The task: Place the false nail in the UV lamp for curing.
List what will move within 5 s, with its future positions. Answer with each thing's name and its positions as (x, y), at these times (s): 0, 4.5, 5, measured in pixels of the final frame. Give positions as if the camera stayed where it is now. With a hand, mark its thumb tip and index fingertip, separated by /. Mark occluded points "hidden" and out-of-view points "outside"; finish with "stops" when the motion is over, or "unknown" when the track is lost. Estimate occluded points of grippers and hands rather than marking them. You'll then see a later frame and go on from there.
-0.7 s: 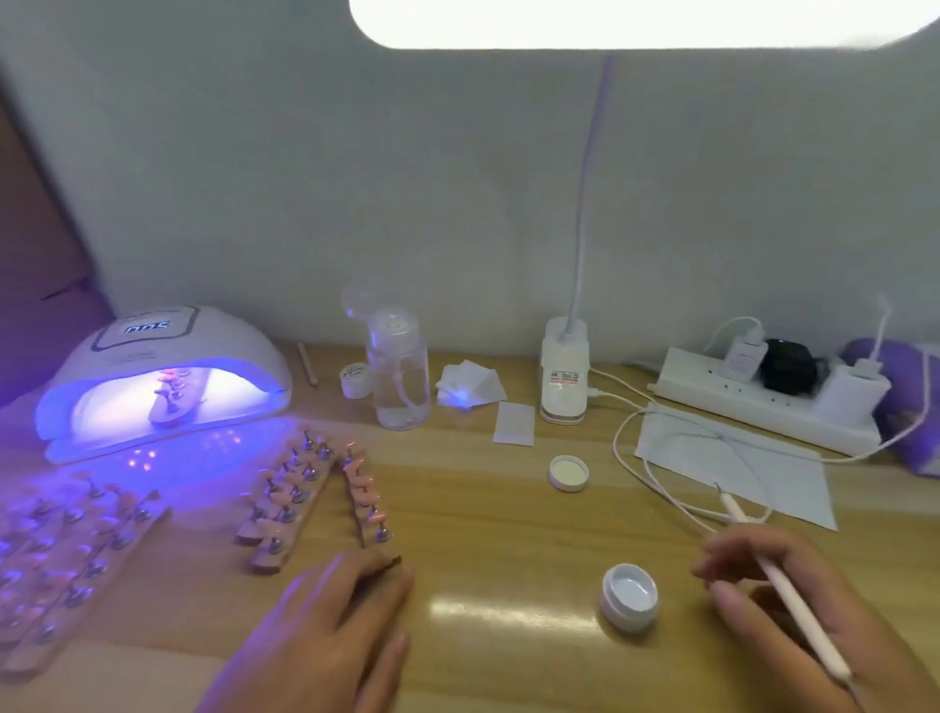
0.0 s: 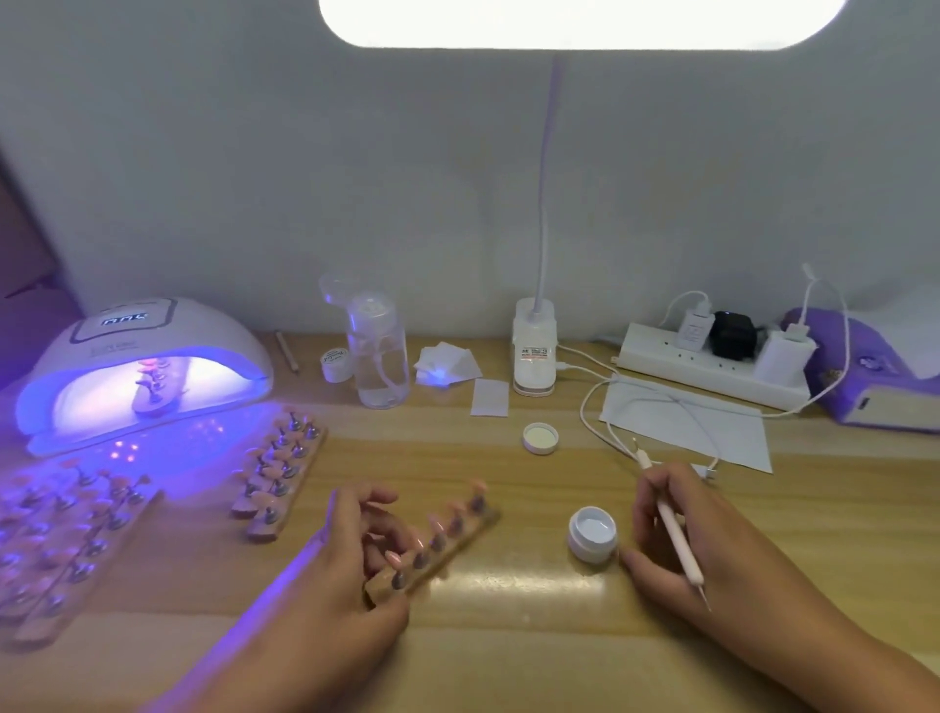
cream dotting tool: (671, 526) (633, 551) (633, 551)

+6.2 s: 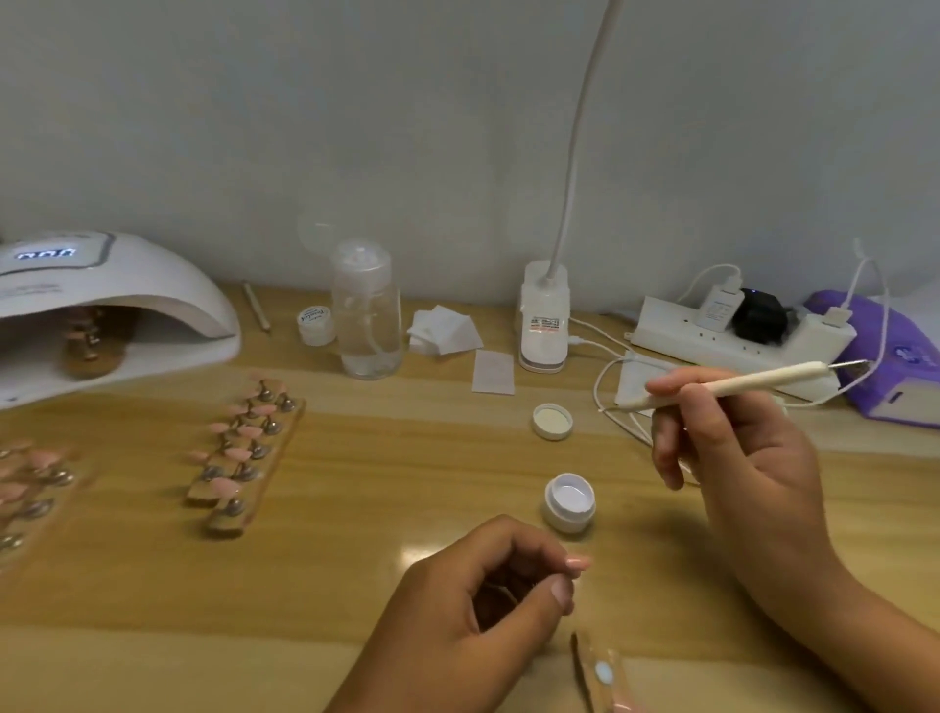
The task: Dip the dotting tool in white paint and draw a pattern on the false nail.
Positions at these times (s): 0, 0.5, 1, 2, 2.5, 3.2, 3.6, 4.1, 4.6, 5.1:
cream dotting tool: (739, 385) (646, 432) (633, 438) (746, 513) (754, 548) (747, 550) stops
pink false nail on metal stand: (577, 565) (584, 584) (587, 588) (602, 590) (609, 596) stops
left hand: (581, 596)/(591, 569) (594, 628)/(587, 605) (596, 622)/(593, 600) (616, 632)/(603, 611) (625, 643)/(610, 620) (626, 647)/(611, 619) (621, 639)/(612, 632) (621, 637)/(612, 629) (618, 637)/(611, 626) (624, 649)/(607, 625)
right hand: (683, 394)/(642, 387) (608, 448)/(584, 457) (599, 461)/(580, 466) (665, 521)/(674, 496) (657, 547)/(686, 553) (642, 552)/(681, 562) stops

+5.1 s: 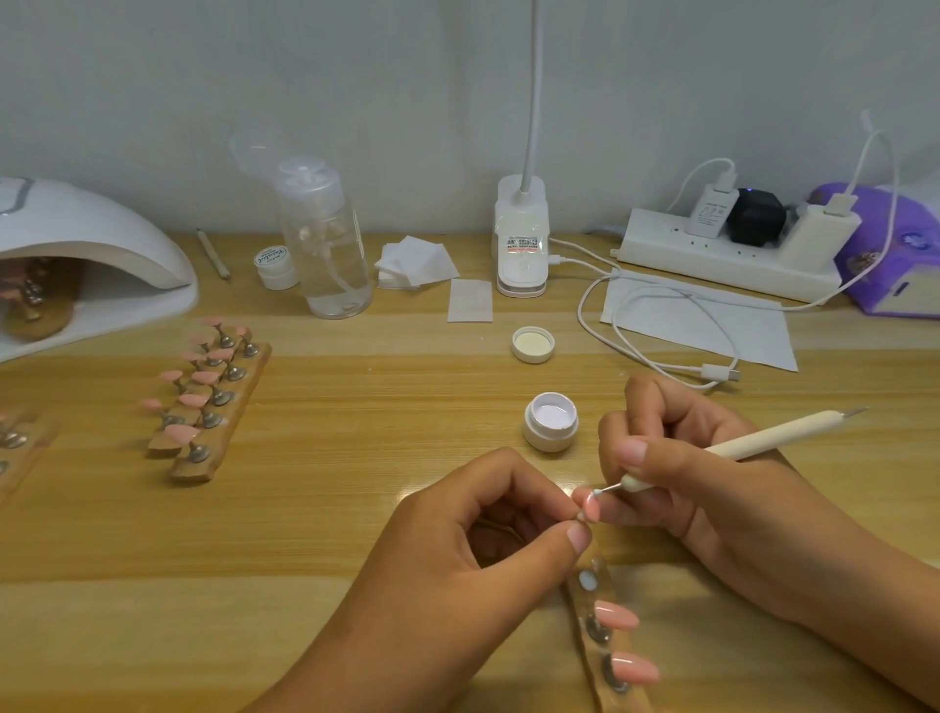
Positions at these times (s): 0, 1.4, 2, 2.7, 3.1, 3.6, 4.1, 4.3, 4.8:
cream dotting tool: (731, 450) (731, 451) (732, 447) (689, 385) (668, 375) (650, 374) (692, 354) (696, 357) (680, 354)
wooden nail holder strip: (601, 632) (601, 632) (601, 632) (601, 632) (601, 632) (601, 632) (596, 632) (600, 626) (589, 548)
pink false nail on metal stand: (590, 507) (592, 511) (594, 512) (594, 502) (596, 505) (594, 505) (585, 499) (590, 507) (538, 451)
pink false nail on metal stand: (614, 617) (614, 617) (614, 617) (614, 617) (614, 617) (614, 617) (609, 616) (613, 610) (572, 483)
left hand: (603, 554)/(587, 534) (599, 550)/(592, 540) (600, 548)/(593, 538) (607, 543)/(599, 526) (600, 539)/(600, 526) (603, 542)/(596, 525) (594, 513)/(585, 514) (591, 528)/(590, 523) (544, 464)/(547, 468)
right hand: (617, 460)/(659, 466) (616, 466)/(654, 469) (624, 454)/(658, 463) (587, 403)/(562, 385) (585, 401)/(579, 403) (575, 406)/(571, 408) (607, 381)/(601, 372) (605, 387)/(601, 377) (610, 381)/(594, 377)

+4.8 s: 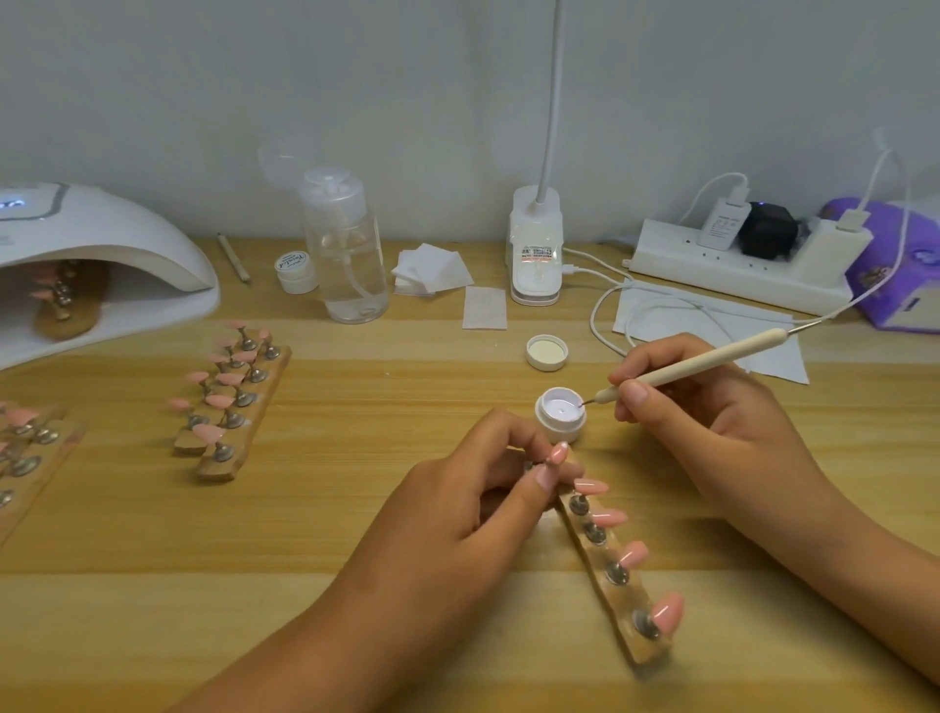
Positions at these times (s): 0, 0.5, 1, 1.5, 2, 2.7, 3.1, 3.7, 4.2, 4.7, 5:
cream dotting tool: (696, 365) (701, 363) (741, 409) (745, 435) (742, 434) (732, 437) (735, 437) (763, 385) (645, 333) (621, 355) (670, 330)
pink false nail on metal stand: (557, 456) (556, 456) (573, 463) (586, 477) (587, 478) (586, 480) (586, 481) (590, 491) (591, 493) (590, 488) (578, 471)
left hand: (562, 469)/(565, 473) (560, 478)/(571, 469) (591, 496)/(585, 477) (596, 516)/(591, 500) (597, 517)/(589, 504) (595, 514)/(589, 505) (594, 515)/(589, 506) (592, 520)/(590, 512) (602, 519)/(596, 495) (593, 520)/(595, 498) (594, 504)/(595, 491)
right hand: (626, 390)/(610, 385) (621, 381)/(614, 380) (659, 440)/(665, 425) (655, 468)/(670, 458) (661, 453)/(661, 452) (656, 460)/(661, 458) (654, 459)/(661, 455) (687, 385)/(663, 358) (593, 372)/(576, 363) (572, 397)/(561, 388) (599, 370)/(584, 356)

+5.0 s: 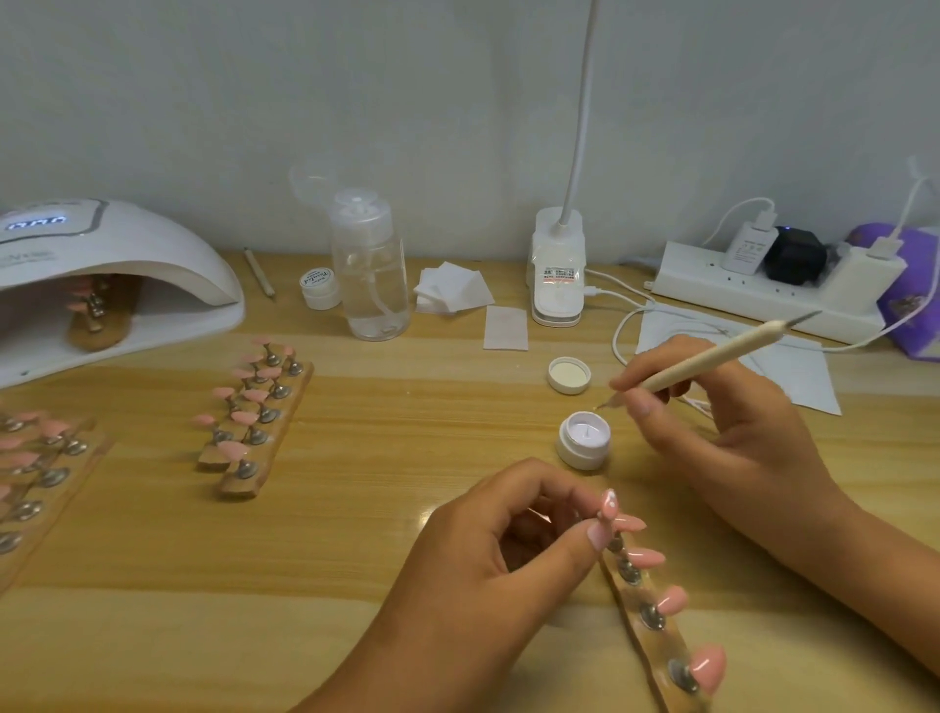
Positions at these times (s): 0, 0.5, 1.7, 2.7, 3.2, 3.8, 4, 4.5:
cream dotting tool: (702, 362) (790, 452) (781, 484) (802, 499) (807, 509) (800, 512) (799, 513) (796, 489)
left hand: (626, 542)/(627, 527) (617, 544)/(611, 522) (625, 557)/(618, 539) (624, 550)/(620, 536) (632, 562)/(619, 544) (625, 559)/(621, 551) (628, 557)/(617, 546) (625, 554)/(619, 529)
right hand: (628, 399)/(612, 385) (693, 495)/(710, 468) (696, 511)/(701, 504) (702, 518)/(707, 497) (691, 518)/(724, 517) (679, 520)/(717, 516) (679, 520)/(717, 519) (687, 516)/(710, 504)

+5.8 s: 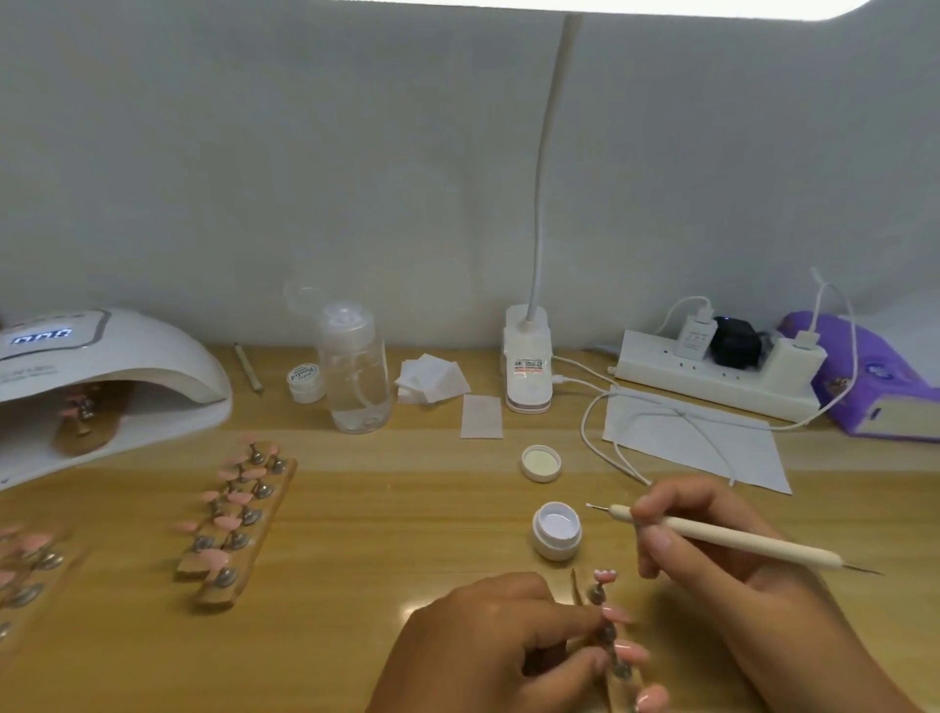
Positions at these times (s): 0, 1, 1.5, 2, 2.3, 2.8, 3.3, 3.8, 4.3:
cream dotting tool: (727, 538) (623, 475) (618, 480) (675, 447) (820, 549) (786, 607) (785, 607) (776, 609) (775, 611)
pink false nail on metal stand: (613, 616) (532, 541) (548, 548) (558, 560) (604, 617) (616, 639) (622, 650) stops
left hand: (622, 674)/(643, 572) (558, 577)/(548, 569) (558, 586)/(570, 559) (586, 594)/(579, 574) (632, 666)/(619, 633) (641, 688)/(612, 657) (643, 701)/(623, 671) stops
right hand: (630, 542)/(634, 521) (582, 504)/(564, 499) (576, 509)/(561, 507) (613, 469)/(602, 464) (721, 544)/(739, 558) (686, 618)/(700, 622) (686, 617)/(703, 626) (676, 618)/(699, 628) (677, 621)/(700, 631)

